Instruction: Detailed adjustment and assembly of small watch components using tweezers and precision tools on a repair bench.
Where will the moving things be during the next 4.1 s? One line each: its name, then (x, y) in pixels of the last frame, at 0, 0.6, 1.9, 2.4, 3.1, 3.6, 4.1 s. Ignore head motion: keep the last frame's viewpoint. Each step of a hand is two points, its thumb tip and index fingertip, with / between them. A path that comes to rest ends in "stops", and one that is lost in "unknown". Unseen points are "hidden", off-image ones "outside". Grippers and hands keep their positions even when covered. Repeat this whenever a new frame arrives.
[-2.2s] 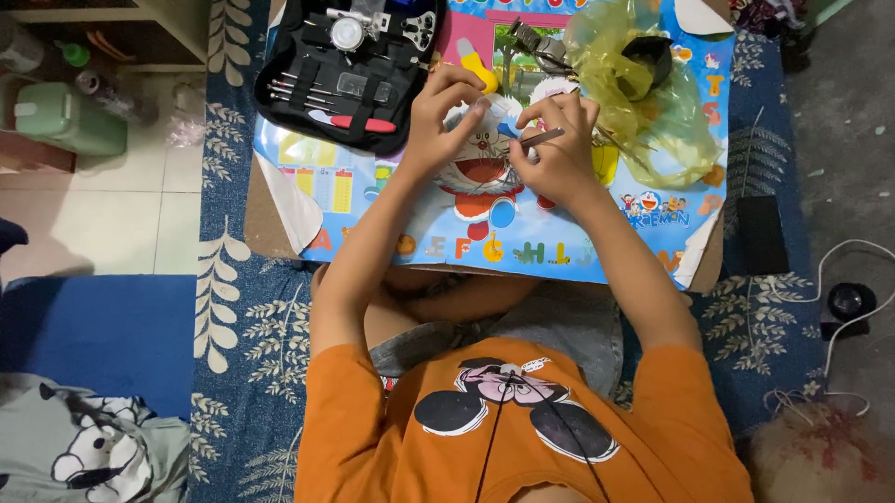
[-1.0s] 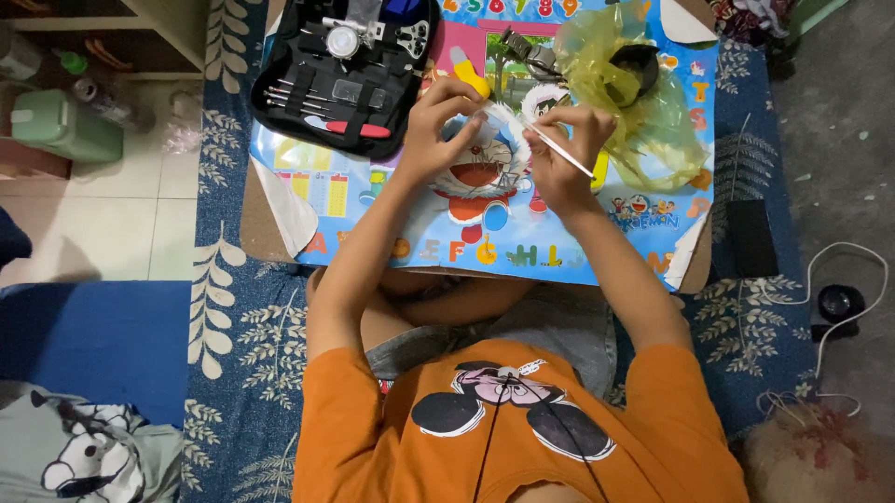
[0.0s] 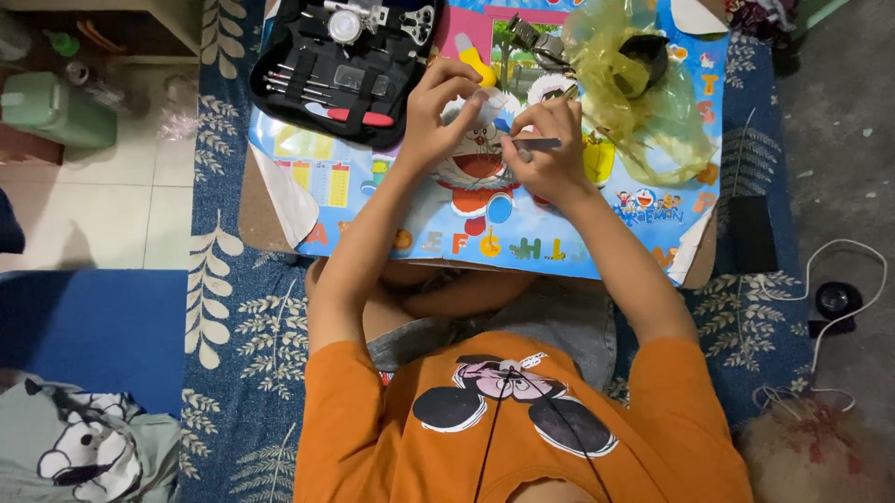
metal tweezers: (530, 144) (519, 153) (560, 136) (549, 138) (603, 120) (547, 128) (532, 137)
small clear plastic bag: (495, 105) (495, 104) (500, 115) (500, 117) (500, 115) (488, 97) (482, 90)
left hand: (481, 101)/(480, 99) (485, 100)/(481, 98) (493, 113)/(486, 114) (490, 113)/(493, 113) (489, 111)/(495, 117) (476, 91)/(482, 94) (474, 84)/(479, 87)
right hand: (505, 134)/(516, 152) (505, 145)/(504, 147) (535, 121)/(526, 128) (525, 124)/(524, 129) (580, 101)/(589, 92) (517, 126)/(530, 143) (506, 131)/(519, 143)

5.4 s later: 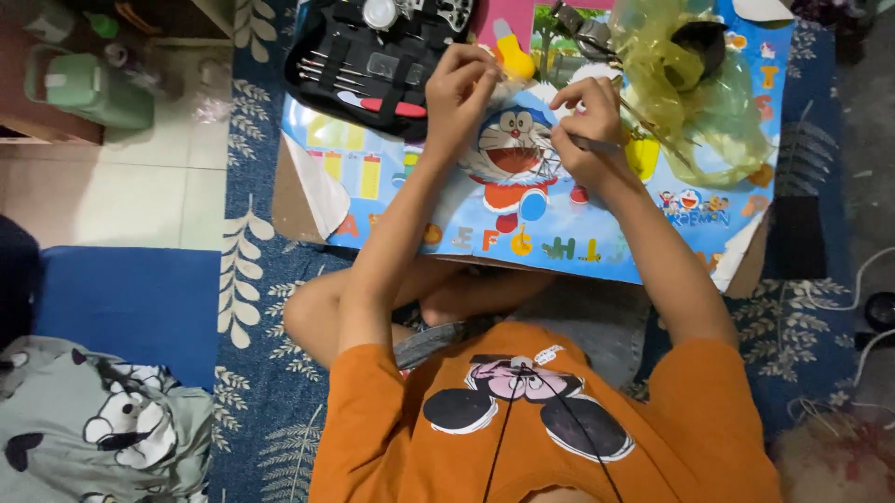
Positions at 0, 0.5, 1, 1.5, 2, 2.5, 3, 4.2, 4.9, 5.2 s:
metal tweezers: (582, 142) (568, 156) (559, 162) (565, 157) (566, 149) (572, 144) (583, 143) (559, 159) (601, 130) (600, 132)
small clear plastic bag: (505, 84) (507, 87) (505, 90) (513, 90) (527, 104) (526, 106) (526, 86) stops
left hand: (495, 73)/(501, 77) (496, 77)/(501, 81) (496, 79)/(499, 82) (501, 81)/(506, 86) (518, 97)/(516, 97) (517, 98)/(518, 102) (510, 81)/(523, 67) stops
right hand: (555, 128)/(559, 145) (548, 139)/(557, 152) (538, 148)/(541, 156) (546, 126)/(553, 133) (550, 124)/(557, 128) (551, 121)/(559, 125) (559, 118)/(564, 130) (544, 139)/(546, 144) (575, 122)/(561, 128) (570, 128)/(556, 128)

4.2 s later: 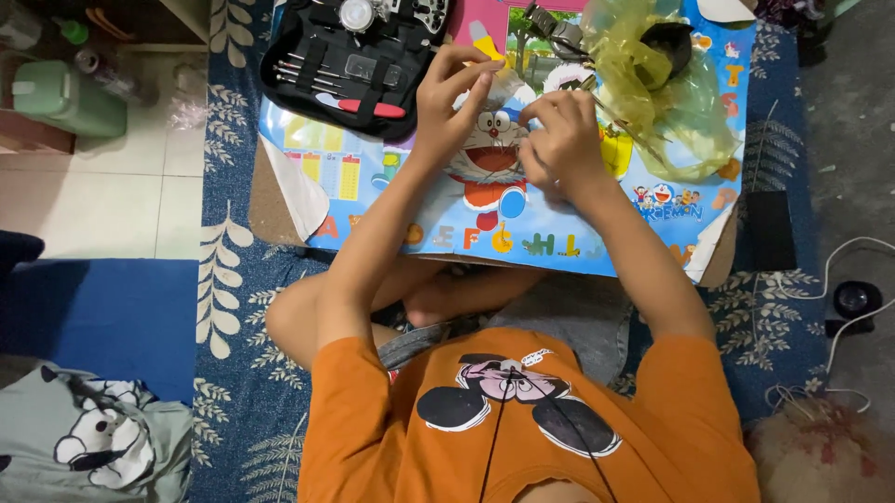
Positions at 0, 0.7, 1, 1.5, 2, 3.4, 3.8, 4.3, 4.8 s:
metal tweezers: (543, 158) (583, 129) (581, 130) (577, 134) (578, 148) (600, 132) (570, 146) (558, 153) (566, 151)
small clear plastic bag: (506, 85) (505, 86) (503, 84) (500, 84) (506, 84) (517, 104) (517, 96) (501, 76) (509, 80)
left hand: (490, 78)/(502, 66) (490, 77)/(503, 67) (490, 77)/(501, 67) (487, 77)/(498, 67) (493, 77)/(502, 67) (506, 95)/(502, 91) (506, 89)/(500, 84) (488, 65)/(482, 66) (496, 73)/(491, 70)
right hand: (528, 139)/(529, 143) (557, 121)/(544, 127) (552, 127)/(539, 127) (550, 132)/(535, 132) (557, 126)/(542, 100) (574, 103)/(572, 120) (543, 136)/(552, 149) (529, 151)/(539, 154) (530, 147)/(543, 161)

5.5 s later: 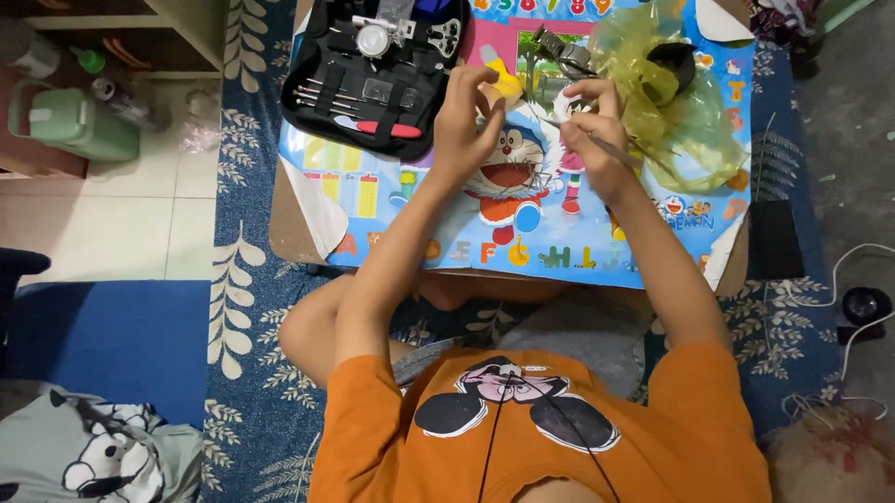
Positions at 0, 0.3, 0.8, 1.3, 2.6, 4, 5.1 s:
metal tweezers: (593, 140) (595, 136) (599, 137) (591, 141) (577, 166) (565, 176) (606, 152)
small clear plastic bag: (509, 98) (492, 83) (490, 83) (521, 108) (508, 99) (510, 102) (516, 111)
left hand: (499, 103)/(495, 76) (470, 98)/(462, 65) (480, 81)/(471, 58) (505, 107)/(513, 94) (493, 94)/(495, 84) (495, 99)/(497, 89) (501, 107)/(505, 99)
right hand: (562, 125)/(565, 155) (565, 120)/(568, 153) (566, 121)/(571, 152) (558, 133)/(562, 153) (552, 157)/(546, 167) (543, 169)/(556, 181) (567, 141)/(576, 174)

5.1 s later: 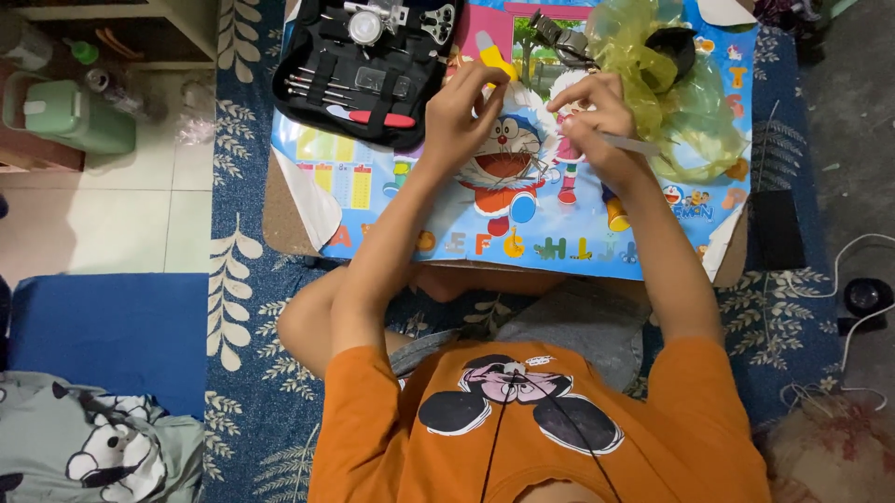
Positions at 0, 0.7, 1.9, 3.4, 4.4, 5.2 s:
metal tweezers: (608, 138) (609, 128) (562, 161) (594, 138) (569, 158) (578, 143)
small clear plastic bag: (516, 96) (527, 111) (504, 93) (513, 104) stops
left hand: (501, 92)/(505, 83) (514, 108)/(518, 99) (490, 84)/(489, 78) (500, 96)/(500, 91) stops
right hand: (569, 127)/(578, 161) (574, 108)/(576, 138) (539, 154)/(546, 165) (556, 130)/(564, 149) (541, 155)/(566, 165) (548, 131)/(557, 150)

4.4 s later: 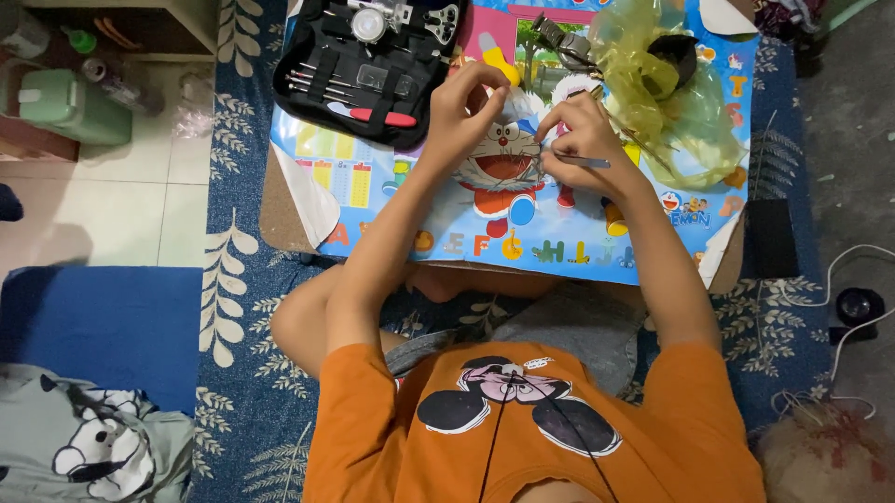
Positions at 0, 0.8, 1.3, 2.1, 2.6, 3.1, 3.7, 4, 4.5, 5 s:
metal tweezers: (573, 161) (583, 147) (602, 143) (597, 146) (584, 148) (573, 159) (622, 135) (634, 134) (609, 144) (615, 142)
small clear plastic bag: (517, 103) (518, 101) (526, 112) (516, 96) (516, 94) (515, 95) (520, 107) (528, 119) (532, 122) (528, 113)
left hand: (503, 95)/(504, 91) (504, 95)/(504, 88) (513, 106)/(514, 102) (502, 88)/(503, 83) (501, 86)/(502, 82) (500, 86)/(501, 82) (508, 95)/(509, 92) (516, 109)/(519, 107) (521, 115)/(521, 108) (517, 107)/(517, 102)
right hand: (545, 158)/(569, 168) (553, 133)/(561, 152) (568, 116)/(566, 141) (568, 135)/(576, 152) (561, 146)/(564, 162) (559, 153)/(577, 162) (578, 141)/(587, 166) (601, 121)/(589, 81) (570, 126)/(566, 155) (583, 120)/(585, 146)

